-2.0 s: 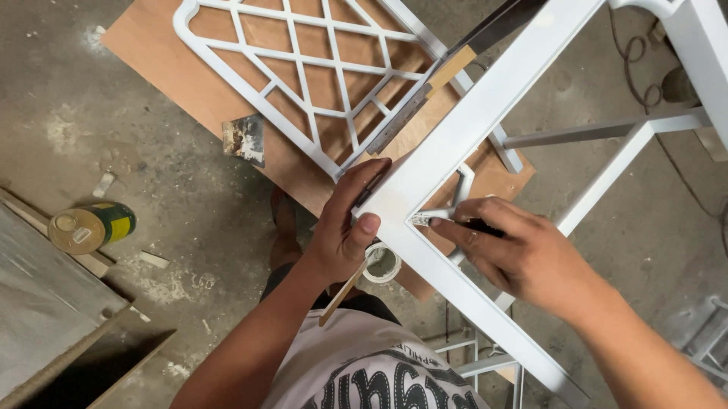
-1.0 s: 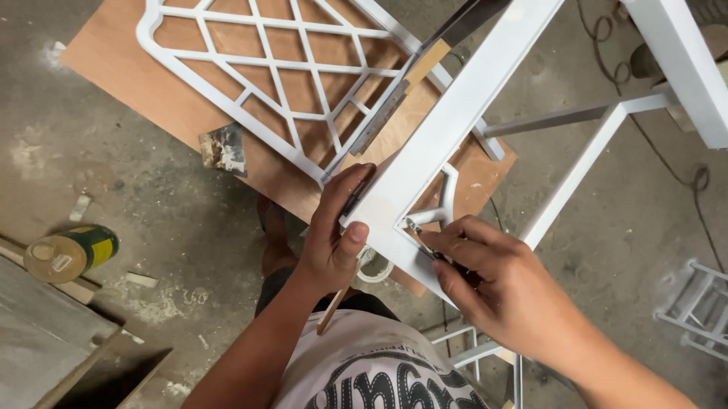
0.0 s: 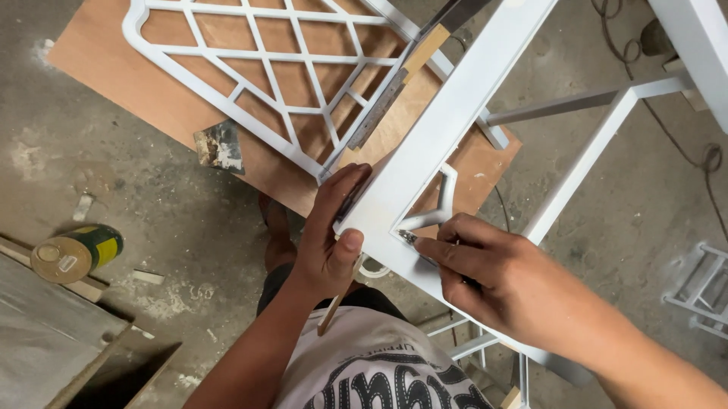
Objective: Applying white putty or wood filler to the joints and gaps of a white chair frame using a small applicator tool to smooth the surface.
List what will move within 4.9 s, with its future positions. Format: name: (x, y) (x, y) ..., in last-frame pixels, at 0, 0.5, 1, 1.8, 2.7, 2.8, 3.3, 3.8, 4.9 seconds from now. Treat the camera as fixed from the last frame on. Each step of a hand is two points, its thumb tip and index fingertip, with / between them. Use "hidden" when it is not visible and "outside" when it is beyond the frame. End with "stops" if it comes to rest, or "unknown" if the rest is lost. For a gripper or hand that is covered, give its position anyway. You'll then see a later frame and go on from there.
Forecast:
small black-handled putty applicator: (436, 253) (441, 244) (453, 225) hidden hidden hidden (464, 236) (433, 233) (442, 232)
right hand: (440, 275)/(413, 248) (460, 265)/(434, 235) (459, 224)/(483, 238) (465, 208)/(468, 260) (443, 200)/(481, 238) (440, 201)/(477, 232) (490, 232)/(479, 232) (453, 243)/(441, 233) (487, 257)/(446, 219)

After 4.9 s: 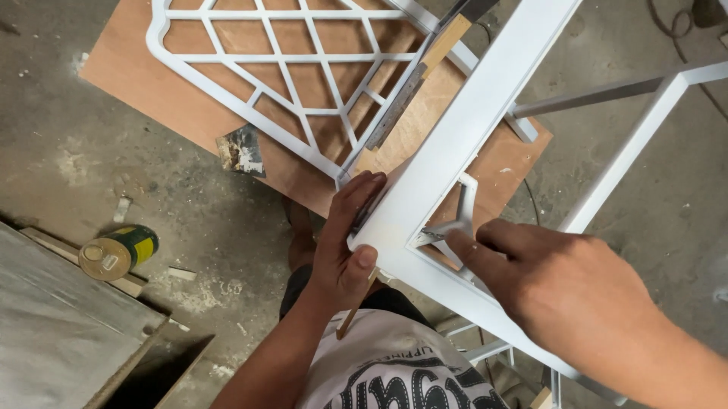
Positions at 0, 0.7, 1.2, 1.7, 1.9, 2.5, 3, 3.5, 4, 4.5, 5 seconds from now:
small black-handled putty applicator: (461, 243) (483, 255) (468, 225) (463, 222) (462, 223) (465, 227) (461, 220) (470, 224) (465, 238) (460, 250) (464, 247)
right hand: (510, 270)/(465, 231) (505, 275)/(468, 247) (497, 242)/(466, 235) (484, 223)/(445, 227) (485, 230)/(442, 228) (490, 238)/(455, 229) (481, 226)/(446, 223) (513, 234)/(465, 224) (475, 258)/(462, 233) (465, 275)/(449, 249) (504, 263)/(476, 252)

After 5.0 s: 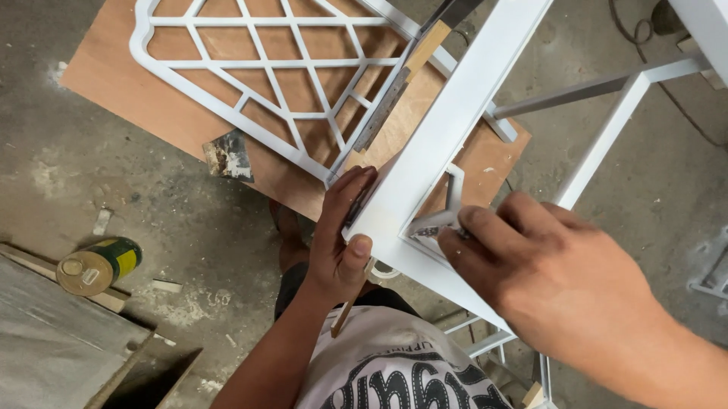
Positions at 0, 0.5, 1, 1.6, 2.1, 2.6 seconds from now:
small black-handled putty applicator: (455, 233) (462, 240) (504, 235) (549, 246) (550, 214) (519, 238)
left hand: (362, 242)/(368, 176) (362, 245)/(365, 177) (362, 243)/(369, 176) (371, 237)/(376, 174) (377, 234)/(350, 172) (447, 303)/(414, 267)
right hand: (493, 246)/(467, 236) (500, 258)/(464, 236) (518, 248)/(486, 232) (557, 265)/(533, 248) (548, 220)/(531, 206) (519, 240)/(511, 229)

